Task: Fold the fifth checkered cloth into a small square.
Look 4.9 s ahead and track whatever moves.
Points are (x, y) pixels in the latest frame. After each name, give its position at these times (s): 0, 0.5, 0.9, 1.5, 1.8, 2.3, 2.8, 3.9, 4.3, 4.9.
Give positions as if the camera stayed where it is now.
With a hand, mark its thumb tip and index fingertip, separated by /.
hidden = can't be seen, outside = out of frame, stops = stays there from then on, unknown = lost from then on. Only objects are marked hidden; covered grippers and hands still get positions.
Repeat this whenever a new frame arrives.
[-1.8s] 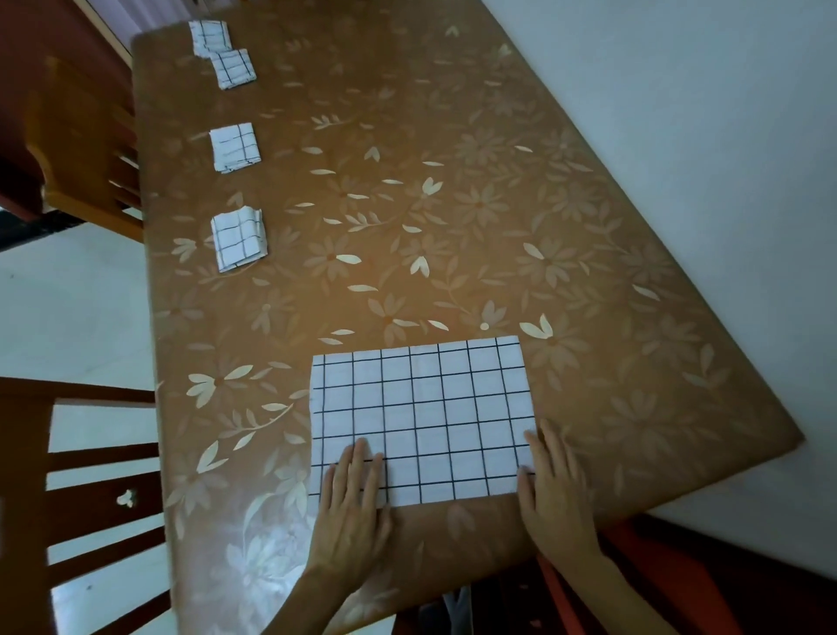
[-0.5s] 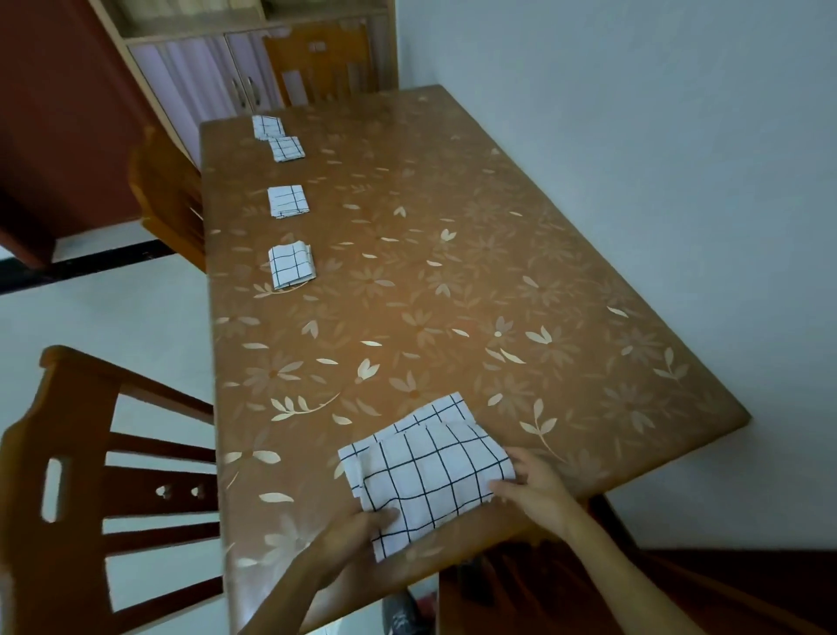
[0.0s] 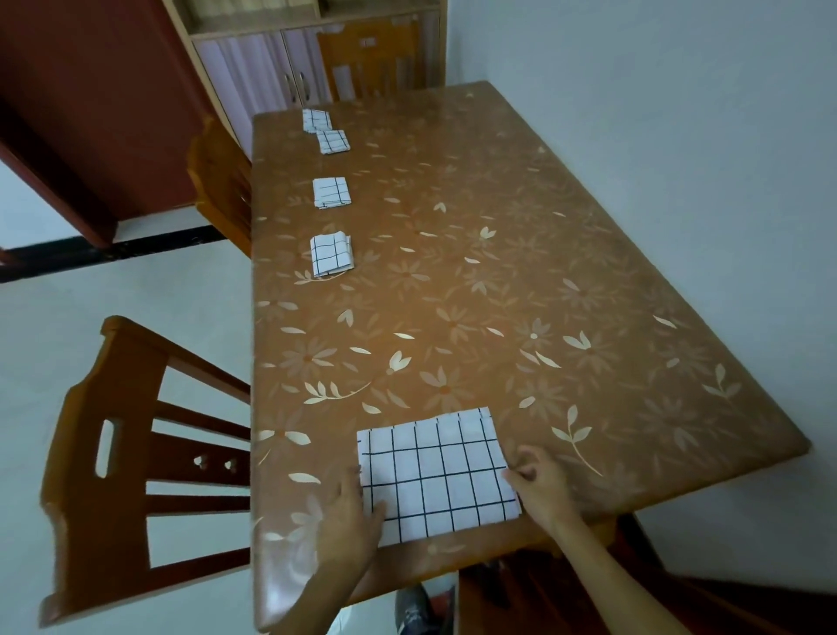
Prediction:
white checkered cloth: (435, 474) (432, 469) (432, 469) (432, 475) (437, 478) (418, 456) (429, 479) (430, 476) (434, 473) (432, 462)
left hand: (383, 506)/(365, 474) (423, 571)/(406, 505) (391, 529)/(381, 486) (379, 482)/(349, 469) (384, 491)/(382, 496) (395, 525)/(403, 524) (384, 516)/(377, 528) (387, 509)/(383, 524) (407, 495)/(401, 469) (428, 509)/(421, 469)
right hand: (504, 473)/(515, 453) (448, 495)/(440, 460) (497, 495)/(497, 459) (446, 523)/(430, 498) (432, 544)/(416, 506) (455, 504)/(431, 489) (472, 515)/(461, 509) (488, 485)/(488, 480) (488, 488)/(487, 479) (427, 493)/(428, 455)

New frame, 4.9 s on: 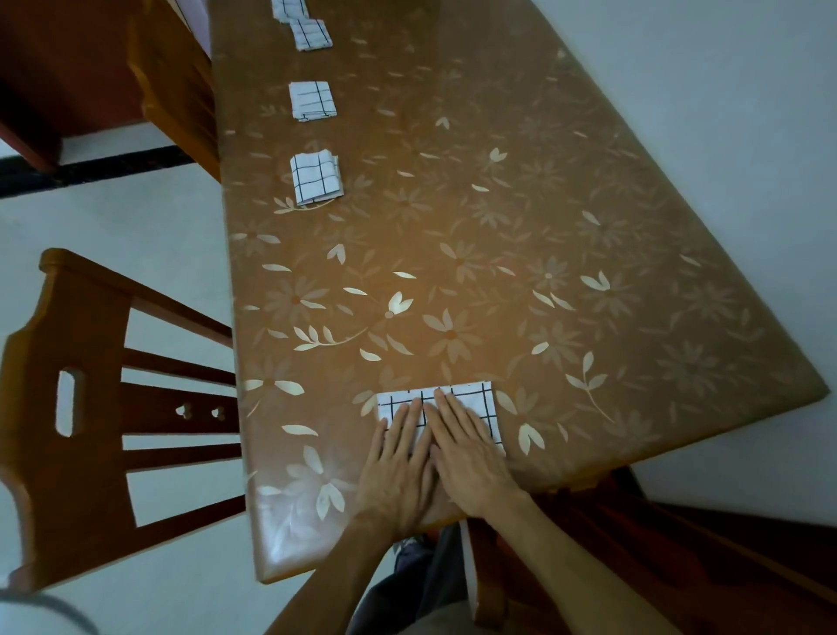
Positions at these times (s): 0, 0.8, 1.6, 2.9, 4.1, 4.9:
white checkered cloth: (438, 412) (447, 437) (449, 430) (443, 451) (467, 487) outside
left hand: (436, 461)/(426, 419) (430, 453)/(414, 401) (420, 432)/(419, 430) (412, 432)/(407, 424) (442, 413)/(421, 452) (481, 586)/(471, 592)
right hand: (433, 444)/(434, 405) (463, 407)/(484, 412) (473, 441)/(465, 432) (470, 451)/(464, 425) (450, 410)/(464, 430) (542, 597)/(604, 628)

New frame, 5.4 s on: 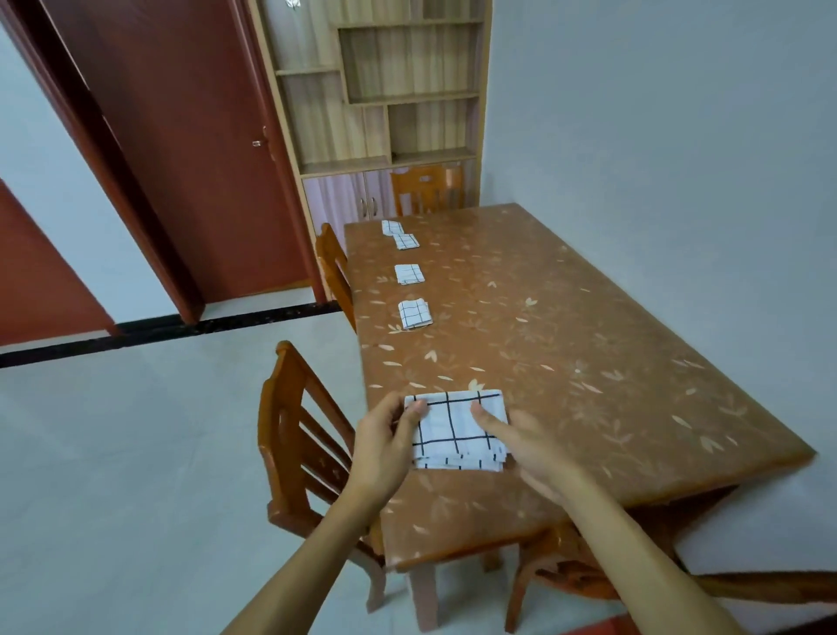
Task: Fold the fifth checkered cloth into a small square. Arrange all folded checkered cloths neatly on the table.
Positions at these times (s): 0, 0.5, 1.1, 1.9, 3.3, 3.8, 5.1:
white checkered cloth: (455, 428) (274, 411) (254, 327) (287, 271) (417, 336) (419, 343) (422, 342)
left hand: (419, 401)/(421, 417) (238, 371)/(249, 397) (236, 302)/(238, 316) (299, 251)/(284, 252) (404, 317)/(406, 319) (389, 331)/(408, 336) (392, 340)/(416, 338)
right hand: (471, 405)/(459, 414) (292, 385)/(288, 393) (298, 314)/(297, 329) (307, 245)/(305, 259) (409, 351)/(409, 354) (414, 354)/(411, 360) (411, 336)/(426, 346)

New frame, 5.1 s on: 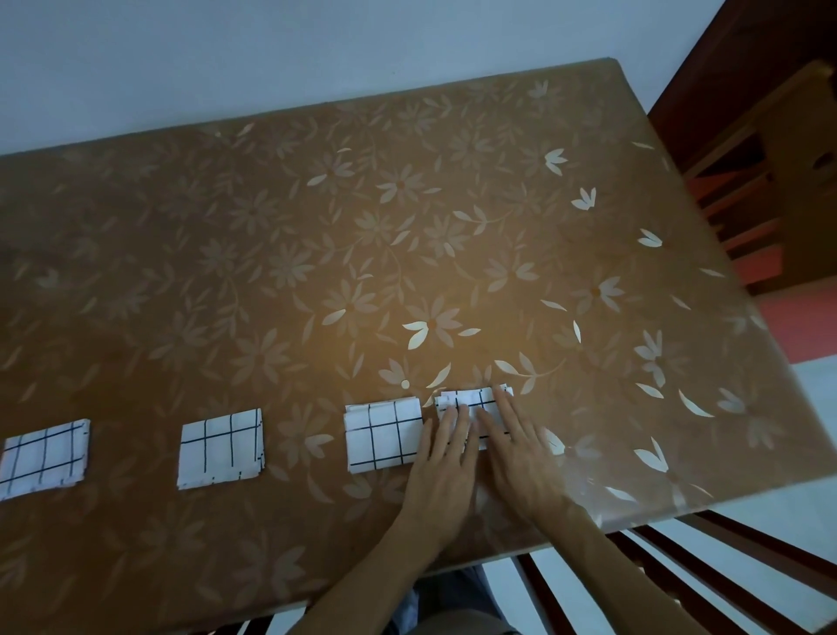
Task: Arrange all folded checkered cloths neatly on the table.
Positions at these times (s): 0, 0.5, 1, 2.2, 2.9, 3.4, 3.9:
folded checkered cloth: (221, 449) (221, 449) (221, 449) (223, 447) (254, 480) (275, 485) (293, 458)
left hand: (477, 481)/(466, 429) (450, 447)/(462, 407) (366, 448)/(359, 429) (208, 461)/(202, 444) (212, 464)/(216, 451) (278, 478)/(280, 462) (271, 491)/(259, 455)
right hand: (483, 439)/(483, 410) (504, 430)/(517, 397) (402, 451)/(400, 421) (269, 468)/(261, 436) (284, 463)/(296, 441) (291, 489)/(262, 436) (305, 505)/(308, 471)

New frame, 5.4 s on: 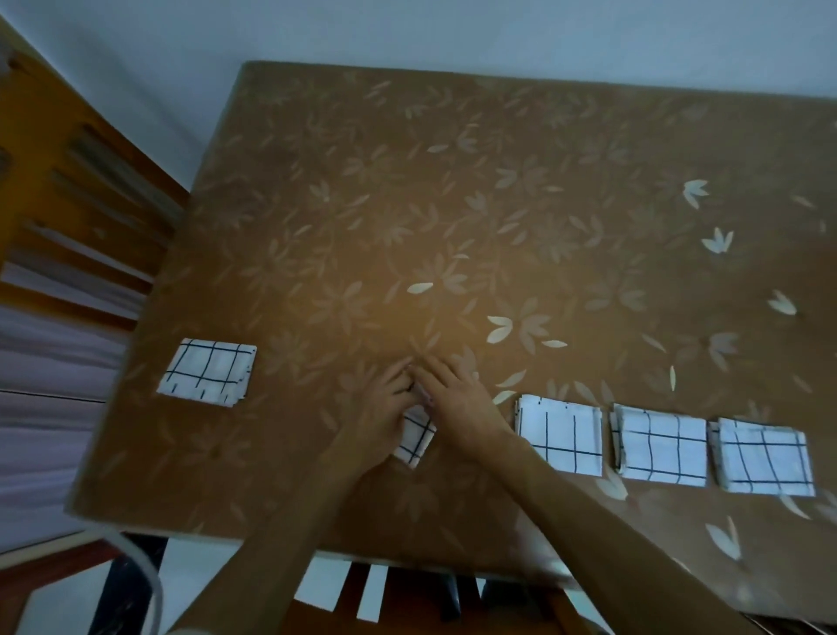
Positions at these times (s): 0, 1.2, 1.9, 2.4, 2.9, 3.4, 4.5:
folded checkered cloth: (413, 429) (463, 424) (465, 434) (472, 429) stops
folded checkered cloth: (208, 372) (208, 372) (208, 372) (208, 372) (293, 385) (326, 409) (377, 416)
left hand: (402, 404)/(428, 395) (432, 431)/(428, 423) (436, 465)/(442, 426) (291, 392)/(283, 374) (273, 398)/(285, 355) (306, 421)/(279, 395) (381, 444)/(376, 403)
right hand: (432, 403)/(413, 359) (473, 467)/(472, 416) (488, 469)/(489, 428) (429, 440)/(426, 399) (330, 393)/(329, 361) (370, 447)/(356, 416) (424, 463)/(430, 408)

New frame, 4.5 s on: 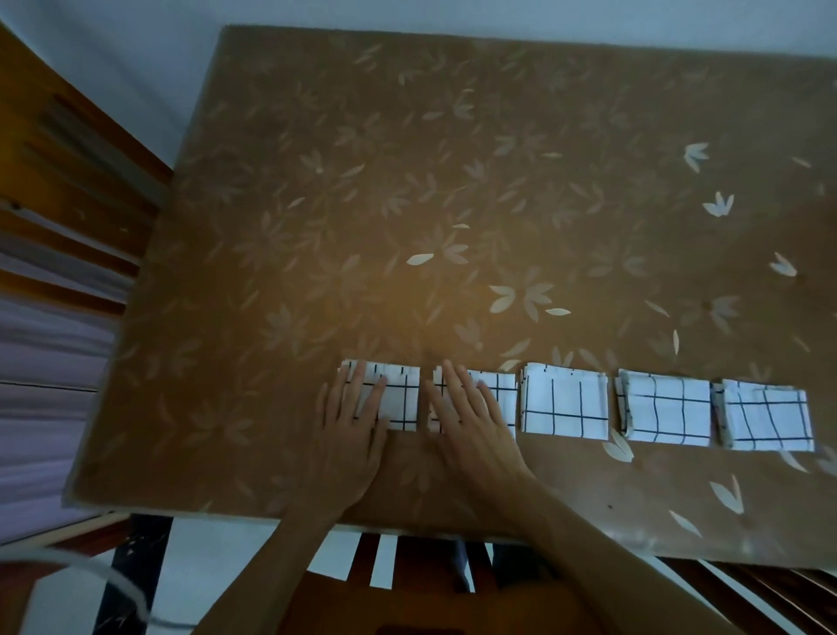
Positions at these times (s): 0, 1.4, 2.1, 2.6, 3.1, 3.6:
left hand: (387, 416)/(379, 376) (409, 407)/(400, 372) (476, 427)/(473, 388) (532, 447)/(517, 398) (665, 487)/(654, 441) (703, 422)/(717, 381)
right hand: (431, 434)/(435, 379) (442, 406)/(449, 373) (550, 440)/(540, 389) (609, 433)/(617, 385) (690, 452)/(686, 404) (731, 414)/(733, 382)

